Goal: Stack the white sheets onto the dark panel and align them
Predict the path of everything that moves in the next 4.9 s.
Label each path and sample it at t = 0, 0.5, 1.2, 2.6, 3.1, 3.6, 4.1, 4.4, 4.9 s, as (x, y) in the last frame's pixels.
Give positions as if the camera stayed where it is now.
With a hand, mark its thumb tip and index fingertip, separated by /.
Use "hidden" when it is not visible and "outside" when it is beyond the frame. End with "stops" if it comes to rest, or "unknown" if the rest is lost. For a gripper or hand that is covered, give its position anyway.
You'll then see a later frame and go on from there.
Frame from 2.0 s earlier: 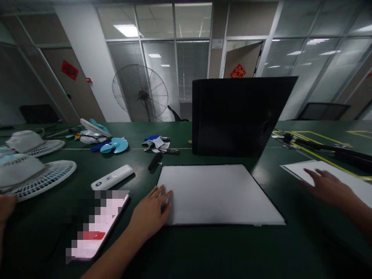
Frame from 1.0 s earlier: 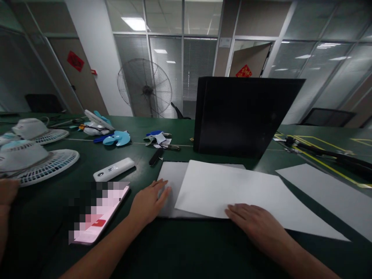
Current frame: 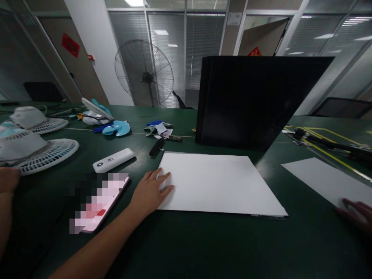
opaque white sheet: (212, 182) (212, 182) hidden (226, 183) (228, 183) (225, 186) (220, 184) (218, 181) (215, 178)
translucent white sheet: (324, 197) (305, 201) (226, 182) (238, 184) (240, 185) (237, 190) (227, 187) (223, 184) (218, 181)
left hand: (172, 186)/(170, 173) (171, 185)/(169, 173) (162, 172)/(163, 167) (164, 213)/(172, 184) (173, 217)/(181, 186) (176, 214)/(181, 187) (178, 217)/(181, 187) (178, 214)/(180, 184) (180, 210)/(182, 180)

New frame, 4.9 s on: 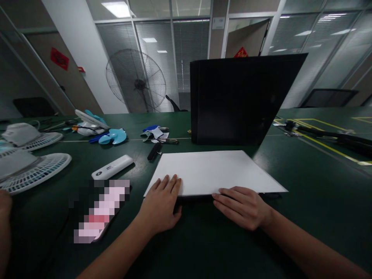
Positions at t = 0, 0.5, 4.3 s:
opaque white sheet: (209, 172) (210, 173) (319, 165)
left hand: (182, 209)/(182, 180) (173, 198)/(183, 182) (196, 210)/(204, 201)

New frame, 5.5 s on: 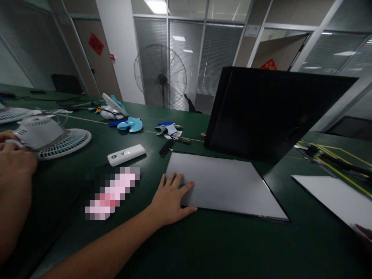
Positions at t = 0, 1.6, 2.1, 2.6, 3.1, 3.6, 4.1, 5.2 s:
translucent white sheet: hidden outside outside outside outside outside outside (316, 217)
translucent white sheet: hidden (327, 196) (338, 200) (313, 185) (270, 203) (235, 186) (228, 183) (228, 183)
left hand: (197, 210)/(193, 182) (181, 186)/(187, 178) (196, 205)/(189, 180) unknown

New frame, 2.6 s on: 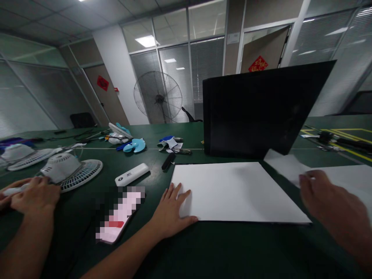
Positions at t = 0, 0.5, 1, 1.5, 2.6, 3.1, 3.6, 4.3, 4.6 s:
translucent white sheet: (353, 178) (353, 178) (353, 178) (353, 178) (299, 214) (248, 196) (229, 191) (228, 192) (232, 192)
translucent white sheet: (317, 178) (273, 205) (236, 191) (230, 189) (230, 189) hidden hidden hidden hidden
right hand: (291, 183)/(293, 185) (239, 223)/(230, 208) (249, 214)/(240, 198) (311, 186)/(325, 178) (239, 224)/(223, 213) (239, 220)/(231, 197) (268, 192)/(266, 180) (266, 198)/(267, 185) (263, 229)/(251, 193)

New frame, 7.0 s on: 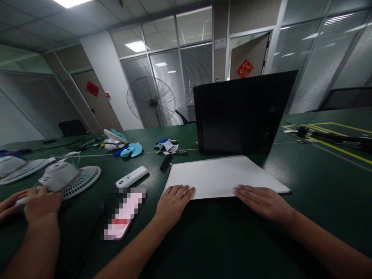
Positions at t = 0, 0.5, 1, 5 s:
opaque white sheet: (216, 177) (310, 220) outside outside
translucent white sheet: (216, 177) (357, 227) outside (309, 192)
dark flat panel: (216, 180) (293, 224) (364, 241) (228, 192)
left hand: (183, 199)/(194, 189) outside/(272, 249) (313, 222)/(301, 212) (191, 200)/(191, 187)
right hand: (250, 201)/(234, 197) outside/(303, 250) outside/(353, 261) (332, 242)/(306, 215)

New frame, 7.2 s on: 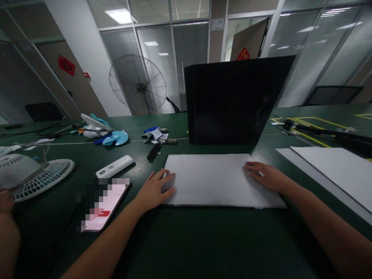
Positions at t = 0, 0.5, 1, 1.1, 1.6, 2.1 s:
opaque white sheet: (343, 172) (340, 169) (336, 167) (329, 171) (257, 186) (217, 182)
right hand: (250, 172)/(245, 166) (306, 168)/(318, 170) (302, 168)/(298, 168) (299, 168)/(295, 166) (229, 198)/(220, 197) (226, 206)/(215, 192)

